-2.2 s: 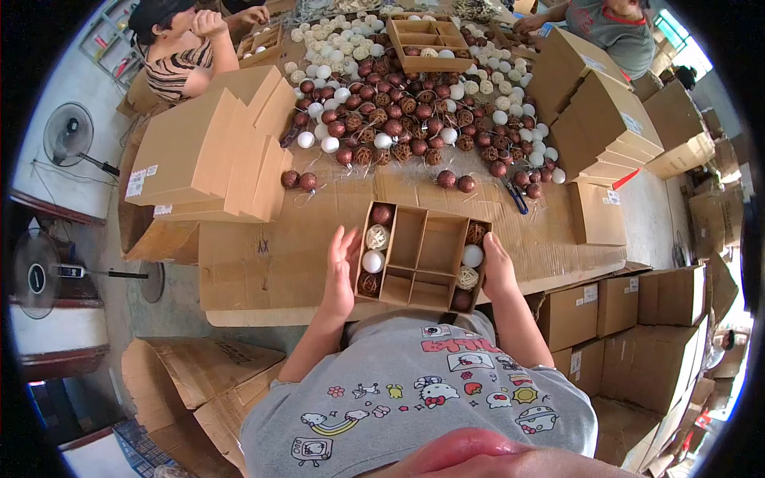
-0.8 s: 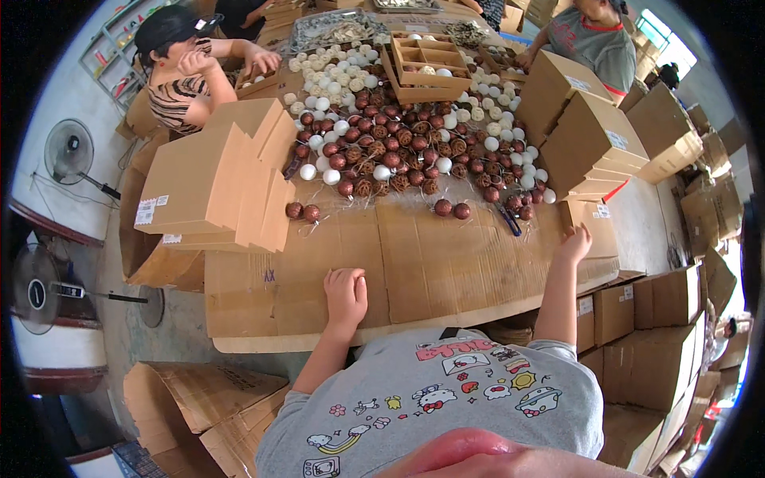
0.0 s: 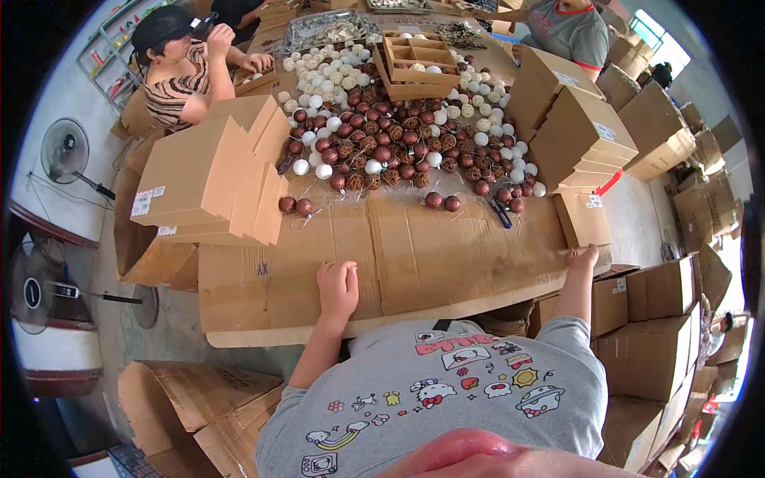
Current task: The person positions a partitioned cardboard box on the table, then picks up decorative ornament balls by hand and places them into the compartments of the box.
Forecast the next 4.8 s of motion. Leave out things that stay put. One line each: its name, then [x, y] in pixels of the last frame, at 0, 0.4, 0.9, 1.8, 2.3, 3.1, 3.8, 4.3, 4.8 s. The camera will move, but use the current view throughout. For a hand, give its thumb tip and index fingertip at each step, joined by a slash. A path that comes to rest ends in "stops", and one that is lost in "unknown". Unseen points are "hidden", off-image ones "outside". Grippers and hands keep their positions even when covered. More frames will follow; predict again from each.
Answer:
partitioned cardboard box: [583, 221] [583, 226] [453, 183] [399, 274] [397, 274] [400, 283] stops
brown glitter ball: [452, 203] [452, 203] [452, 203] [452, 203] [452, 203] [452, 202] [460, 246] [443, 265] [447, 269]
brown glitter ball: [434, 200] [434, 200] [434, 200] [434, 200] [434, 200] [434, 200] [434, 200] [432, 203] [376, 285]
left hand: [353, 269]/[353, 266] [354, 269]/[355, 268] [351, 269]/[351, 262] [351, 282]/[353, 261] [345, 298]/[358, 276] [337, 287]/[337, 271] [419, 211]/[425, 187] [431, 210]/[433, 191] [373, 284]/[380, 271]
right hand: [590, 241]/[582, 243] [600, 223]/[599, 222] [463, 261]/[461, 251] [386, 262]/[397, 248] [380, 260]/[400, 246] [447, 203]/[451, 190] [472, 239]/[455, 244] [453, 258]/[439, 260] [454, 262]/[441, 261]

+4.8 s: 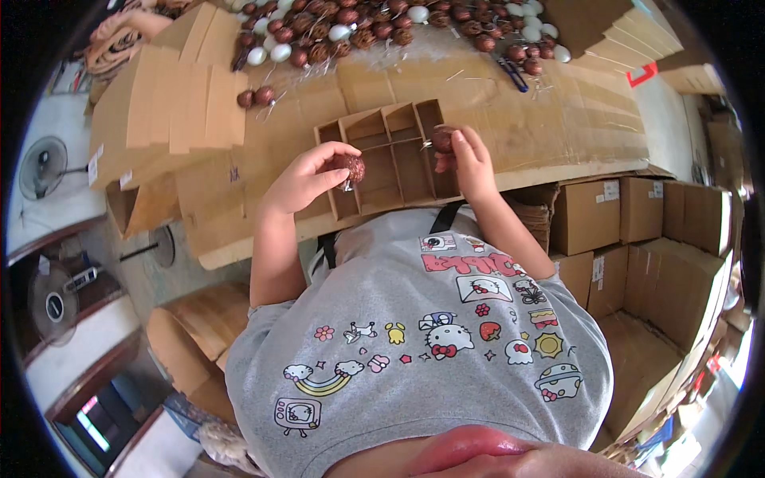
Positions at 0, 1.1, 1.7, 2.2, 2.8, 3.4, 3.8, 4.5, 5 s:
brown glitter ball: [443, 140] [423, 152] [444, 146] [446, 125] [437, 158] [441, 181] [441, 179] stops
brown glitter ball: [349, 167] [329, 140] hidden hidden hidden hidden hidden [327, 122] [327, 122]
left hand: [347, 166]/[356, 149] [335, 149]/[326, 126] [339, 145]/[341, 108] [338, 146]/[339, 108] [339, 145]/[339, 107] [339, 145]/[339, 108] [339, 146]/[339, 108] [312, 100]/[305, 85] [314, 102]/[315, 94]
right hand: [452, 131]/[437, 130] [424, 153]/[424, 138] [440, 161]/[445, 133] [445, 139]/[447, 114] [445, 170]/[437, 148] [444, 190]/[443, 175] [438, 200]/[443, 177] [457, 141]/[464, 121] [469, 81]/[467, 74]

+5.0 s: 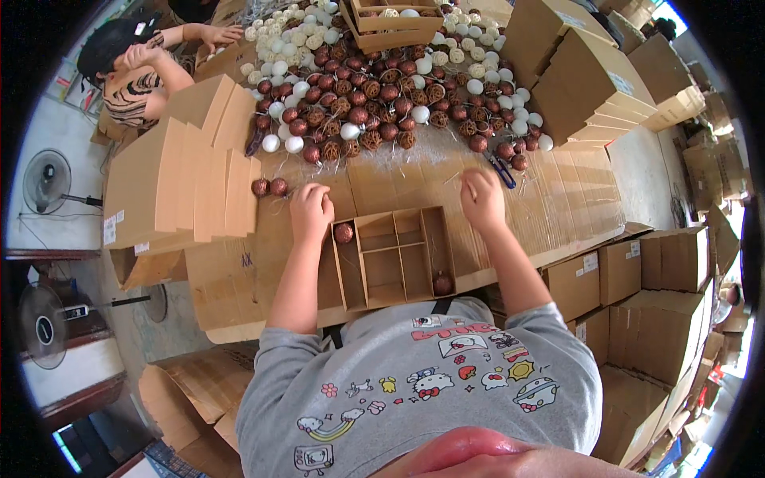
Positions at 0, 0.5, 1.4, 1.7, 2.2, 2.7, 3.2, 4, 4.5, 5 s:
cream wicker ball: hidden hidden [492, 72] [493, 166] [489, 182] [402, 236] [339, 252] [351, 245] stops
cream wicker ball: hidden hidden hidden hidden hidden [426, 249] [438, 240] [443, 225] [437, 237] [452, 212]
cream wicker ball: hidden hidden [478, 87] [495, 182] [459, 205] [457, 196] stops
left hand: [323, 196]/[325, 188] [320, 207]/[322, 203] [326, 204]/[326, 202] [317, 195]/[319, 193] [376, 205]/[382, 195] [413, 224]/[411, 194] [336, 236]/[334, 226] [353, 240]/[350, 226] stops
right hand: [465, 182]/[464, 176] [466, 67]/[470, 58] [494, 83]/[505, 69] [490, 168]/[502, 154] [478, 182]/[486, 161] [411, 240]/[408, 207] [439, 216]/[442, 201] [443, 228]/[441, 212] [441, 241]/[433, 218] [446, 214]/[450, 192]

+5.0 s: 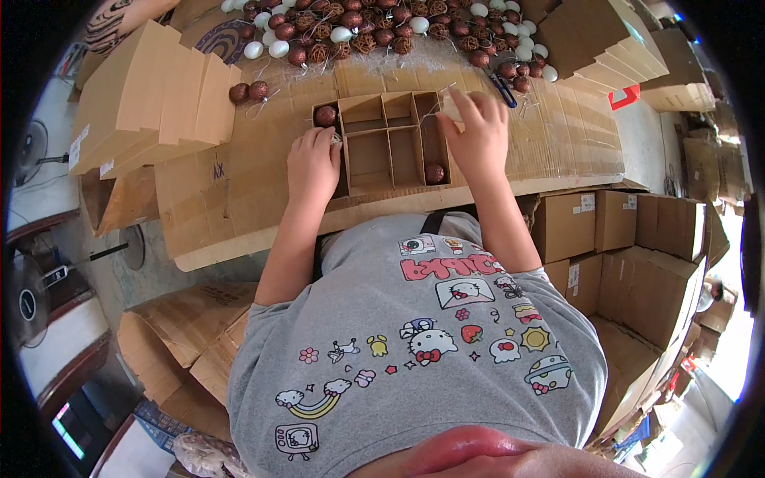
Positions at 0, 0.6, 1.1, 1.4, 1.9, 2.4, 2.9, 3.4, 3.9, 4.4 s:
cream wicker ball: [452, 108] [431, 145] [433, 151] stops
left hand: [336, 143]/[332, 129] [336, 143]/[334, 125] [357, 134]/[339, 95] [365, 126]/[351, 92] [364, 120]/[350, 95] [353, 109]/[346, 95] unknown
right hand: [442, 117]/[449, 92] [431, 154]/[428, 129] [407, 171]/[431, 125] [403, 178]/[425, 129] [404, 178]/[425, 130] [409, 167]/[425, 128] [451, 148]/[460, 127] [459, 152]/[466, 136] [455, 150]/[462, 135] [455, 146]/[462, 131]

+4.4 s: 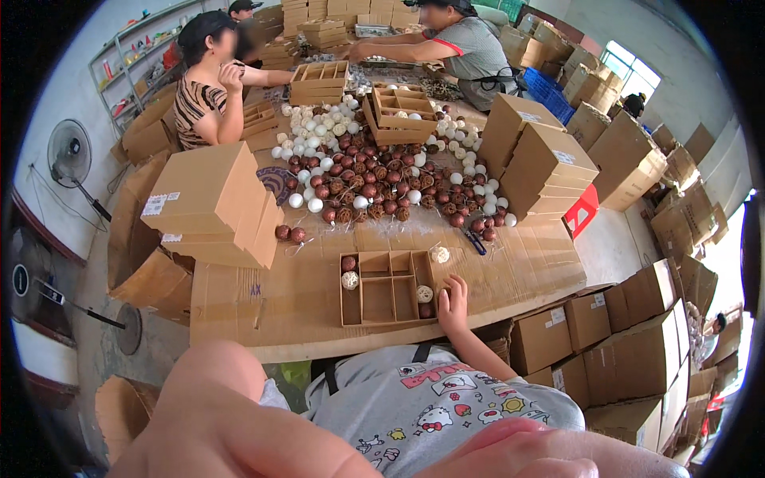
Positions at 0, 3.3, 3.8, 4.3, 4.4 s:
right hand: [440, 291]/[445, 278] [693, 339]/[704, 316] [693, 291]/[698, 279] [484, 226]/[481, 216] [463, 249]/[459, 242]

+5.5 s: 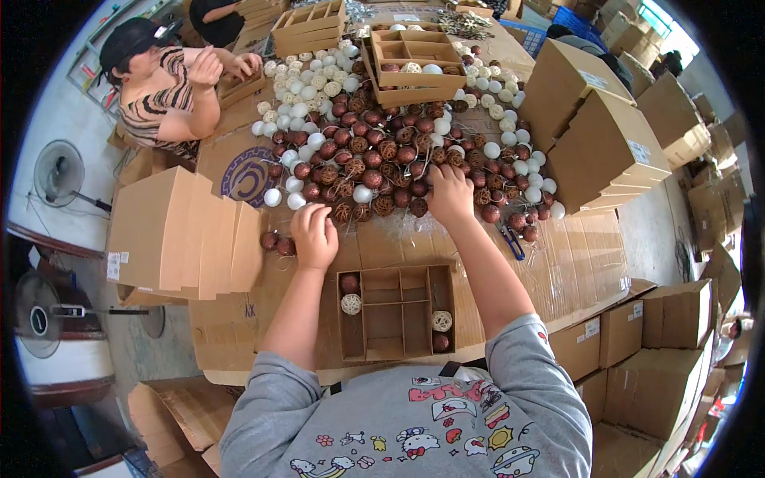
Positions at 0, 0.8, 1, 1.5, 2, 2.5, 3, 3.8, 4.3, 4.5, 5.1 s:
white ball: [444, 196] [490, 293] [473, 294] [483, 304] [475, 302] [477, 313] [458, 295] [456, 295] [457, 301] [451, 319] [459, 320]
white ball: [362, 194] [355, 203] [331, 272] [320, 210] [342, 329] [353, 321] [353, 316] [352, 313] [353, 323] stops
left hand: [326, 219]/[327, 208] [361, 208]/[346, 189] [339, 273]/[327, 251] [330, 211]/[320, 187] [327, 315]/[338, 301] [355, 317]/[346, 300] [356, 314]/[346, 300] [352, 313]/[344, 299] [353, 317]/[341, 301] [419, 342]/[413, 322] [419, 337]/[418, 336]
right hand: [434, 189]/[434, 168] [481, 301]/[492, 280] [466, 302]/[472, 281] [469, 308]/[486, 288] [468, 303]/[481, 284] [466, 312]/[483, 295] [453, 303]/[458, 282] [448, 299]/[459, 278] [449, 307]/[461, 287] [440, 326]/[458, 306] [446, 326]/[467, 311]

